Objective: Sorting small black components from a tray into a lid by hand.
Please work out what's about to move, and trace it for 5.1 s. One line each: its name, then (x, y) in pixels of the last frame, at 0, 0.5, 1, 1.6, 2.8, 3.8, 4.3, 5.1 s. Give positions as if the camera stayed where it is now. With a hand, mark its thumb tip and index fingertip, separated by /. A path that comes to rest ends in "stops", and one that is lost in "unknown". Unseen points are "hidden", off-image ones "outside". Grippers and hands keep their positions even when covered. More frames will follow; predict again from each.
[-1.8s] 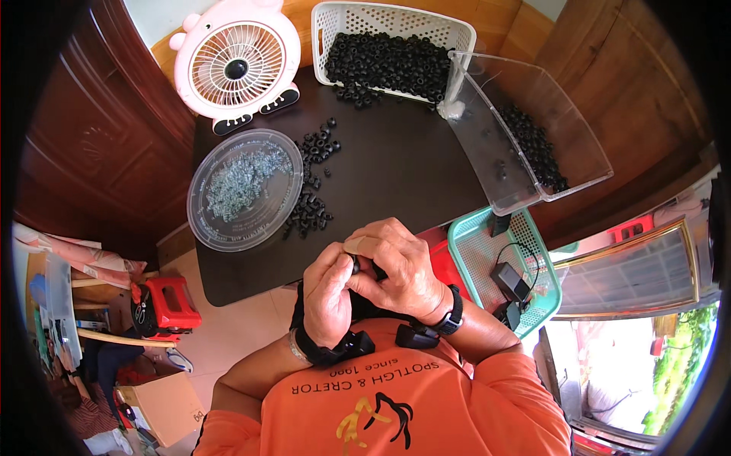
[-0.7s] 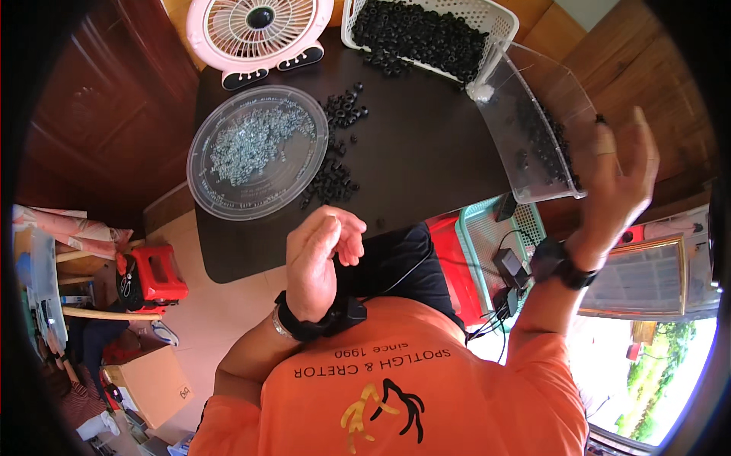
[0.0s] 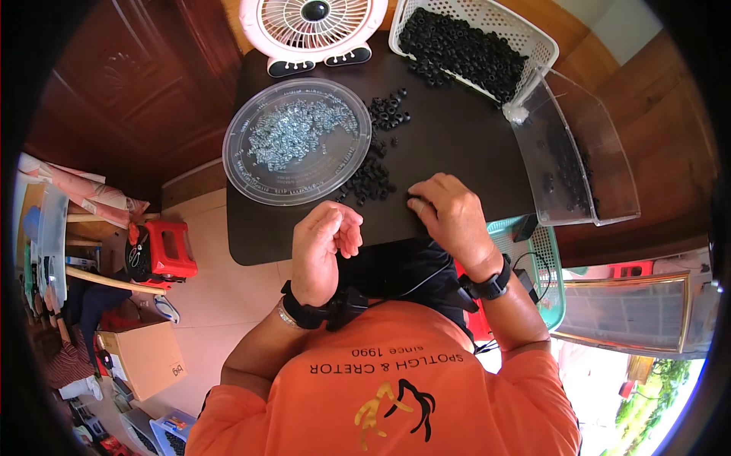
small black plastic cap: hidden (411, 112) (383, 146) (335, 209) (324, 202) (373, 215) (382, 232) (344, 215)
left hand: (330, 211)/(356, 223) (337, 208)/(359, 218) (352, 205)/(368, 209) (327, 212)/(341, 212) (311, 202)/(332, 201) (364, 212)/(380, 214) (380, 231)/(387, 235) (336, 214)/(349, 219)
right hand: (418, 204)/(419, 194) (415, 123)/(413, 110) (387, 196)/(383, 176) (351, 191)/(349, 182) (340, 210)/(339, 202) (385, 242)/(383, 231) (389, 228)/(389, 217) (401, 152)/(410, 147)

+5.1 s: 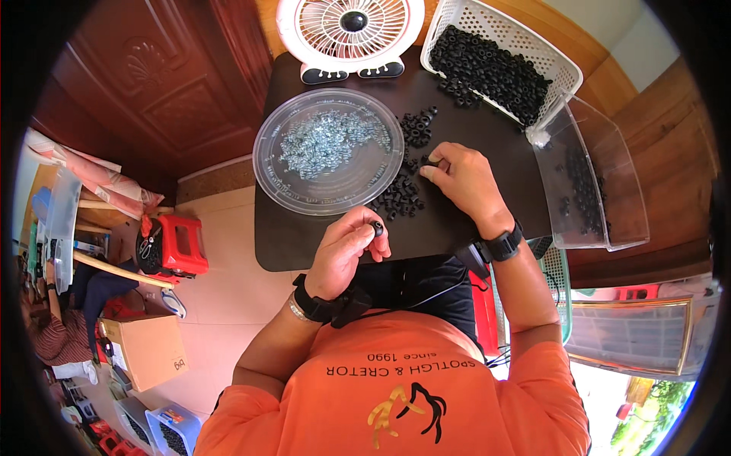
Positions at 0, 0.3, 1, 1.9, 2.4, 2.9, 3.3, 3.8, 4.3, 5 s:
small black plastic cap: (377, 228) (376, 228) (416, 226) (405, 234) (403, 228) (404, 231) (410, 228) (418, 238) (418, 248) (416, 252)
small black component: (424, 162) (423, 172) (421, 206) (420, 217) (416, 219) hidden hidden hidden hidden hidden
left hand: (370, 227)/(380, 233) (369, 227)/(380, 232) (408, 225)/(423, 233) (395, 229)/(408, 240) (398, 229)/(406, 232) (407, 235)/(410, 234) (406, 231)/(410, 235) (413, 240)/(417, 245) (410, 247)/(419, 252) (409, 242)/(417, 252)
right hand: (430, 170)/(439, 165) (433, 165)/(440, 163) (432, 204)/(420, 204) (433, 206)/(416, 208) (424, 208)/(420, 216) (413, 218)/(419, 227) (420, 234)/(430, 226) (418, 256)/(431, 233) (412, 265)/(431, 244) (431, 252)/(425, 237)

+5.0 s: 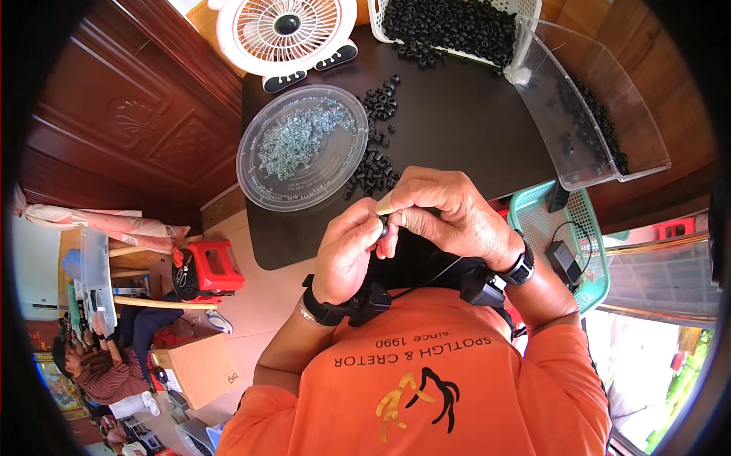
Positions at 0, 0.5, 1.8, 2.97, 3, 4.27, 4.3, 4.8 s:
small black plastic cap: (383, 226) (381, 218) (396, 222) (398, 221) (403, 221) hidden hidden hidden
left hand: (372, 216)/(390, 225) (371, 212)/(388, 223) (384, 221)/(401, 219) (386, 218)/(413, 200) (389, 219)/(416, 203) (446, 217)/(450, 234) (446, 217)/(451, 235) (433, 221)/(440, 239)
right hand: (397, 222)/(387, 208) (392, 229)/(391, 210) (399, 233)/(403, 205) (405, 236)/(420, 214) (407, 237)/(423, 216) (457, 250)/(471, 237) (456, 251)/(471, 238) (486, 244)/(504, 233)

